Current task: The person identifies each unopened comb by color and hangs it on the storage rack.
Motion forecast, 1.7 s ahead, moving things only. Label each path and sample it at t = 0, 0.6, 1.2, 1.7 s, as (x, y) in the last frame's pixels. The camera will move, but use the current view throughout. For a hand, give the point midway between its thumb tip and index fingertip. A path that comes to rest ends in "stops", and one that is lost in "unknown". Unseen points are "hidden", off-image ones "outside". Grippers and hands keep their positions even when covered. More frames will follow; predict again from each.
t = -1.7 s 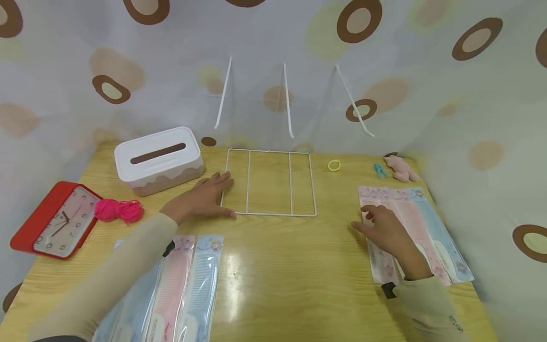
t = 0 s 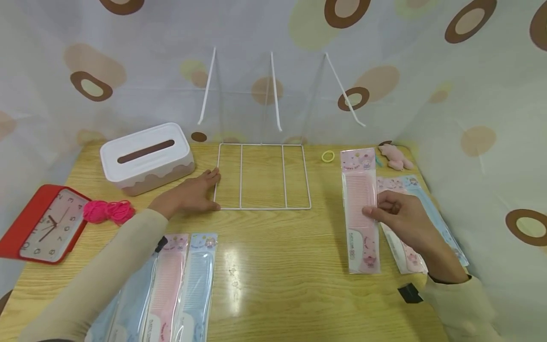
pink comb in clear packet: (361, 211) (358, 190) (343, 160) (321, 114)
right hand: (370, 209) (365, 193) (349, 163) (330, 121)

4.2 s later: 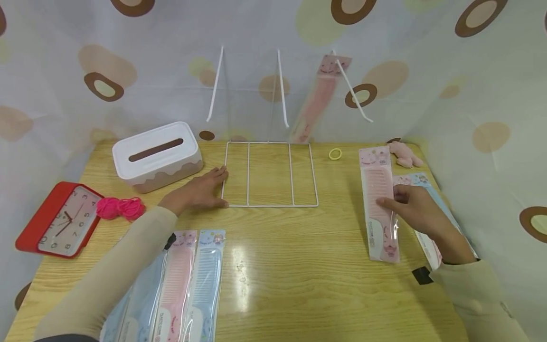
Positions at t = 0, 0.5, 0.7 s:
pink comb in clear packet: (379, 203) (368, 193) (368, 188)
right hand: (382, 200) (372, 195) (372, 191)

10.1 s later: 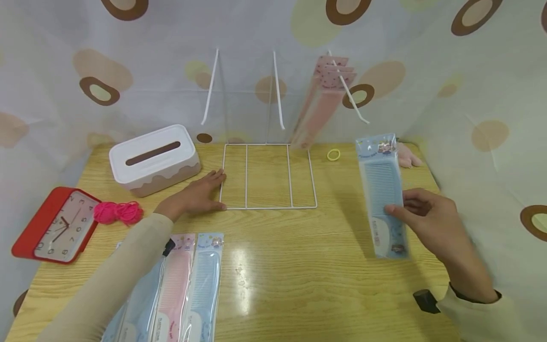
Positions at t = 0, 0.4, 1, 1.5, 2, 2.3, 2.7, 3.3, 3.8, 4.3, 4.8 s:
blue comb in clear packet: (383, 197) (318, 192) (288, 182) (274, 125) (272, 110) (272, 101) stops
right hand: (392, 201) (330, 202) (301, 188) (286, 132) (283, 127) (286, 149) (306, 192) (314, 194) stops

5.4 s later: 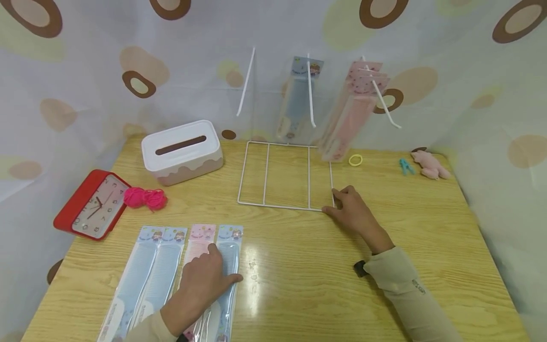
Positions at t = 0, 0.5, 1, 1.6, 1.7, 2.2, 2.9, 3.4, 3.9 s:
blue comb in clear packet: (221, 286) (220, 286) (229, 288) (241, 281) (249, 272) (282, 202) (295, 183) (298, 129) hidden
left hand: (237, 267) (238, 271) (242, 272) (253, 257) (257, 254) (285, 201) (299, 178) (304, 128) unknown

